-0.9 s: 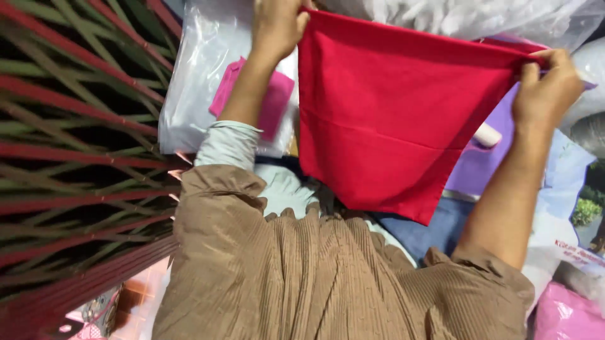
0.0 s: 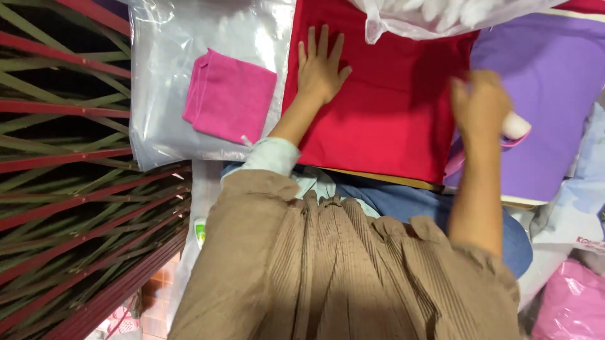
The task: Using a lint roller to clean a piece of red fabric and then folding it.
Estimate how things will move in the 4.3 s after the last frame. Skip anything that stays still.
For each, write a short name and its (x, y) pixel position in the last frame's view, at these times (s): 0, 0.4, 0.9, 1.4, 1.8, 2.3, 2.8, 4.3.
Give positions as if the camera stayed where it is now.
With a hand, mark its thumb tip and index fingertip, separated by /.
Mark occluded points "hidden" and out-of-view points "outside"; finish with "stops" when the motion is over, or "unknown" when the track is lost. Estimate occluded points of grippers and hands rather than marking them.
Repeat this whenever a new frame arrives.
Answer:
pink lint roller: (513, 129) (513, 129) (425, 71) (446, 102) (438, 148) (444, 189) (448, 163) (373, 91)
left hand: (350, 67)/(340, 34) (312, 118)/(301, 92) (317, 97)/(306, 71) (314, 99)/(303, 70) (299, 142)/(293, 115) (305, 156)/(297, 129) (309, 153)/(297, 124) (287, 84)/(287, 61)
right hand: (455, 80)/(463, 77) (457, 150)/(508, 144) (431, 107)/(448, 96) (463, 121)/(481, 115) (460, 165)/(472, 156) (466, 212)/(478, 195) (469, 177)/(482, 163) (396, 103)/(402, 89)

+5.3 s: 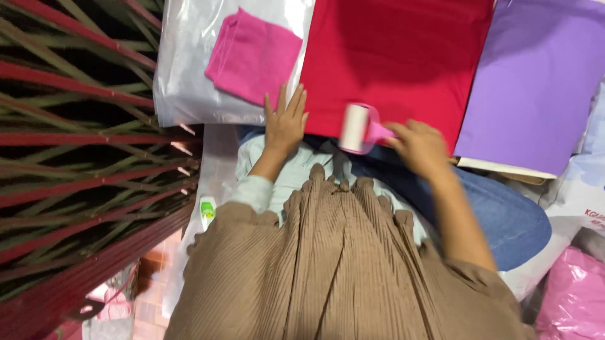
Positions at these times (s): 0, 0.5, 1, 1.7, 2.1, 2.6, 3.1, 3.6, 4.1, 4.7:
pink lint roller: (361, 129) (377, 107) (380, 70) (482, 48) (453, 32) (455, 83) (440, 138) (443, 148) (452, 100) (478, 53)
left hand: (308, 111)/(307, 91) (336, 101)/(327, 69) (349, 59)/(339, 29) (324, 24)/outside (342, 10)/outside (334, 84)/(324, 51) (330, 114)/(324, 85) (339, 127)/(331, 97) (322, 88)/(313, 54) (326, 34)/outside
right hand: (387, 139)/(386, 126) (404, 118)/(407, 103) (407, 77)/(409, 64) (511, 52)/(519, 44) (481, 23)/(486, 14) (481, 91)/(486, 87) (469, 149)/(468, 139) (471, 158)/(471, 148) (483, 107)/(483, 99) (506, 53)/(509, 56)

